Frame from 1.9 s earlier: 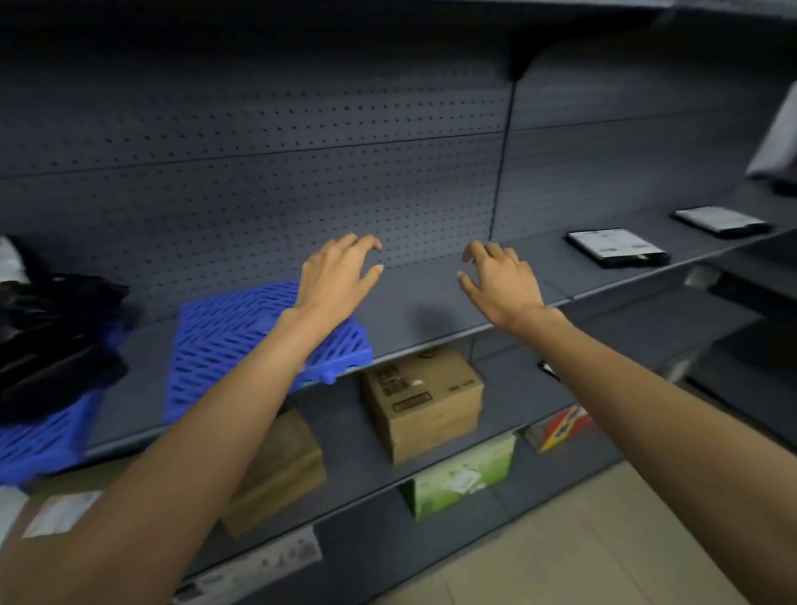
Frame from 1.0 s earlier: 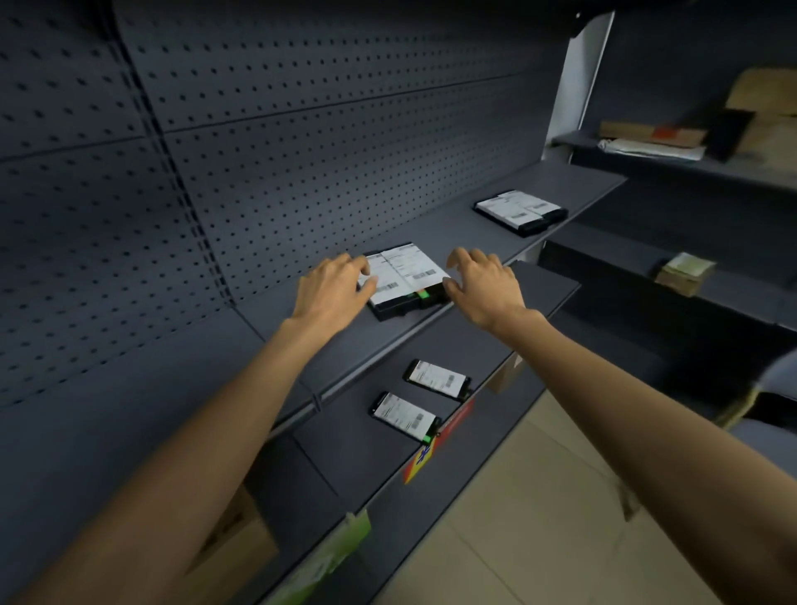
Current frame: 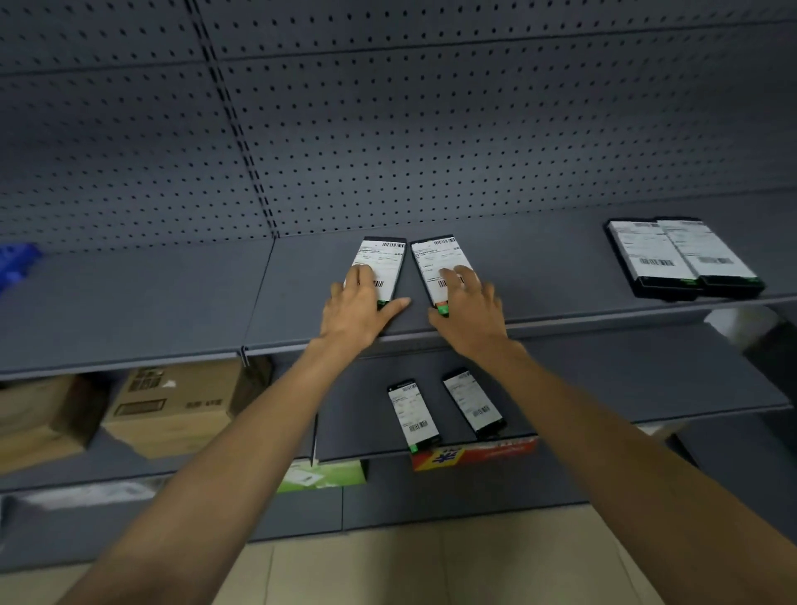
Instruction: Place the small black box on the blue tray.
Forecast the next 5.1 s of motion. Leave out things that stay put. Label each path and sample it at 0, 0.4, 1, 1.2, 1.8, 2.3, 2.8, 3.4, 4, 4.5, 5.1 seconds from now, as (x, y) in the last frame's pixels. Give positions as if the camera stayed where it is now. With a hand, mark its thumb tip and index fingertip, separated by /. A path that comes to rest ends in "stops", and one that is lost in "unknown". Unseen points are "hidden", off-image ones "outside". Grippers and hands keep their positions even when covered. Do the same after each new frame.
small black box with white label: (377, 268) (262, 244) outside outside outside outside outside stops
small black box with white label: (442, 268) (343, 247) outside outside outside outside outside stops
small black box with white label: (709, 254) (709, 254) (709, 254) (709, 254) (709, 254) (709, 254) (709, 254) (709, 254) (709, 254) (702, 251) (685, 244)
left hand: (408, 297)/(372, 280) (293, 277)/(253, 264) outside outside outside outside outside (231, 324)/(254, 298) (590, 319)/(592, 294) (679, 261)/(677, 246) (699, 274)/(643, 241)
right hand: (431, 310)/(445, 270) (337, 288)/(346, 246) outside outside outside outside outside (305, 402)/(340, 382) (664, 397)/(697, 381) (741, 285)/(755, 275) (707, 275)/(711, 243)

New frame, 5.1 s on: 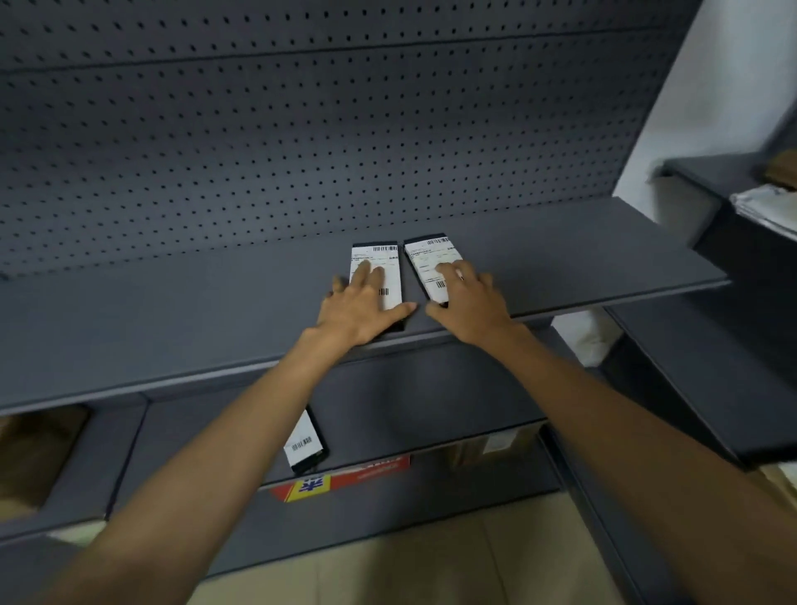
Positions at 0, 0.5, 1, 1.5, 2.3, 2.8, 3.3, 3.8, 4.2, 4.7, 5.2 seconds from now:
small black box with white label: (377, 279) (285, 261) outside outside outside outside outside outside stops
small black box with white label: (436, 267) (366, 254) (2, 318) outside outside outside outside outside stops
left hand: (413, 304)/(379, 268) (316, 302)/(282, 254) outside outside outside outside outside outside outside outside (116, 548)/(130, 512)
right hand: (429, 304)/(442, 267) (365, 294)/(368, 253) outside outside outside outside outside outside outside outside (167, 584)/(207, 544)

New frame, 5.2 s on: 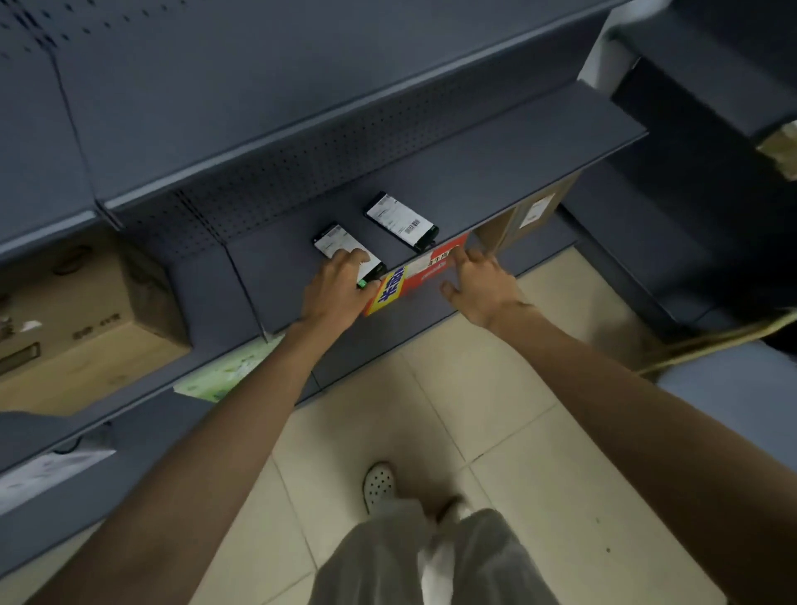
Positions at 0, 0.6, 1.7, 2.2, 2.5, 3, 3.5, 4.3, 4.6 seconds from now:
small black box with white label: (346, 251) (347, 252) (325, 281) (201, 454) outside hidden outside outside outside
small black box with white label: (401, 221) (400, 221) (372, 247) (264, 360) outside hidden hidden outside outside
left hand: (377, 281)/(365, 259) (396, 260)/(372, 246) (380, 293)/(335, 282) (314, 455)/(216, 486) outside unknown
right hand: (446, 281)/(456, 253) (436, 241)/(440, 219) (401, 269)/(400, 233) (330, 386)/(298, 323) (124, 538)/(36, 437) unknown

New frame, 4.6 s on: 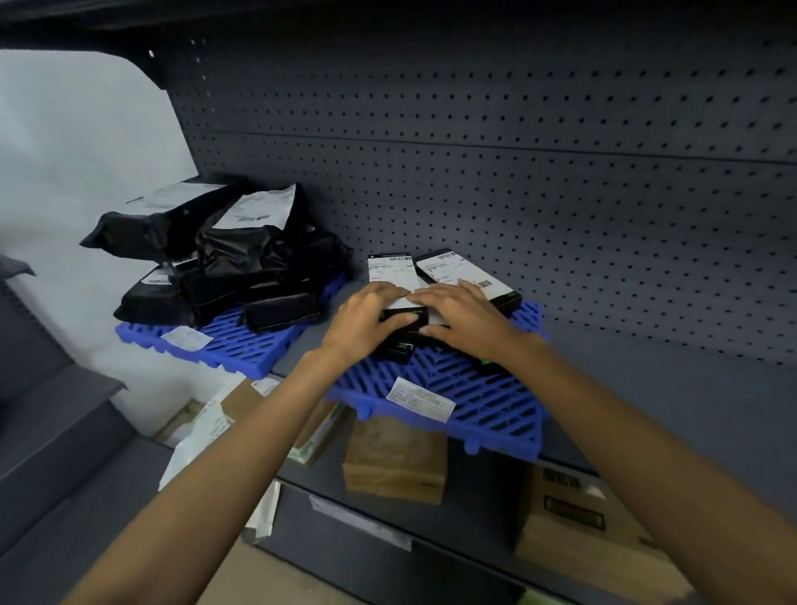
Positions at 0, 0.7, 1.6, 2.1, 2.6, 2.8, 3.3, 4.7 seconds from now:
small black box with white label: (401, 336) (401, 336) (392, 328) (406, 321) (413, 321) stops
small black box with white label: (437, 322) (437, 322) (437, 322) (437, 322) (437, 322) (437, 322) (437, 322) (504, 347)
small black box with white label: (396, 282) (402, 284) (406, 283) (420, 275) (418, 275) (411, 276) stops
small black box with white label: (468, 279) (468, 279) (468, 279) (468, 279) (465, 283) (494, 294) (489, 285) (497, 299)
left hand: (415, 314)/(407, 292) (384, 324)/(389, 292) (371, 337)/(392, 290) (385, 313)/(406, 279) (405, 291)/(427, 267) (463, 294)/(472, 265) (483, 300)/(480, 273) (490, 352)/(499, 305)
right hand: (419, 327)/(409, 290) (412, 334)/(404, 293) (413, 344)/(408, 302) (428, 334)/(422, 297) (463, 303)/(471, 273) (514, 304)/(522, 281) (486, 317)/(491, 295) (523, 360)/(509, 308)

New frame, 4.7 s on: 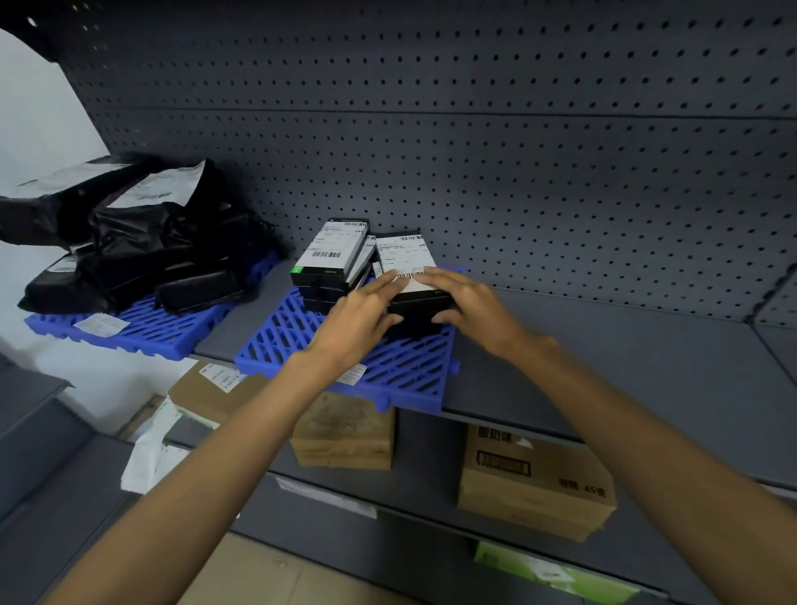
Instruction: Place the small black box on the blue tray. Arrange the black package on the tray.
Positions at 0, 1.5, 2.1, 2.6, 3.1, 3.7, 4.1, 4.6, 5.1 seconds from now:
small black box with white label: (334, 287) (337, 291) (329, 292) (308, 297) hidden hidden hidden hidden hidden
small black box with white label: (415, 311) (372, 296) (362, 297) (354, 302) hidden hidden hidden hidden hidden
small black box with white label: (331, 250) (349, 248) stops
small black box with white label: (407, 264) (396, 253) stops
black plastic package with label: (60, 200) (60, 200) (60, 200) (60, 200) (60, 200) (65, 197) (61, 190) (85, 200) (93, 209)
black plastic package with label: (149, 212) (149, 212) (149, 212) (149, 212) (149, 212) (171, 202) (177, 200) (193, 191) (200, 198)
left hand: (399, 316)/(406, 270) (345, 273)/(351, 249) (329, 281)/(339, 257) (244, 239)/(245, 204) (32, 218)/(7, 178) (74, 211)/(66, 190) (73, 195)/(56, 178) (102, 222)/(74, 185) (104, 271)/(39, 199)
right hand: (435, 321)/(419, 273) (410, 319)/(383, 260) (410, 306)/(379, 270) (287, 242)/(292, 224) (83, 221)/(103, 190) (92, 226)/(123, 188) (119, 197)/(130, 171) (152, 224)/(119, 165) (151, 252)/(88, 187)

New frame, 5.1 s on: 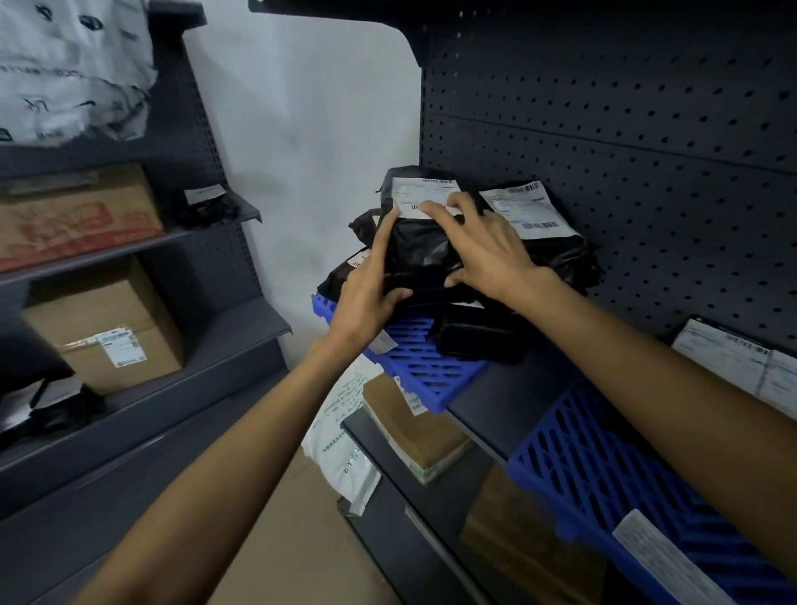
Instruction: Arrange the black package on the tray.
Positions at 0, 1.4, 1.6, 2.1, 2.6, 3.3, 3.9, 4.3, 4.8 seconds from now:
black plastic package with label: (421, 225) (391, 210) (395, 207) (412, 206) (398, 200) (409, 198) stops
black plastic package with label: (536, 231) (536, 231) (536, 231) (536, 231) (536, 231) (535, 242) (536, 242) (533, 245) (520, 247)
flat black plastic package with label: (346, 281) (357, 286) (359, 284) (375, 276) (382, 277) stops
left hand: (407, 291)/(394, 209) (357, 286)/(344, 206) (357, 275)/(345, 204) (375, 264)/(366, 200) (374, 228)/(383, 187) (533, 279)/(534, 243) (542, 291)/(533, 246) (538, 313)/(534, 250) (509, 313)/(515, 246)
right hand: (451, 283)/(429, 202) (387, 263)/(381, 195) (387, 259)/(380, 193) (400, 251)/(394, 188) (409, 235)/(421, 179) (549, 282)/(563, 236) (557, 296)/(566, 224) (562, 283)/(557, 230) (544, 284)/(540, 234)

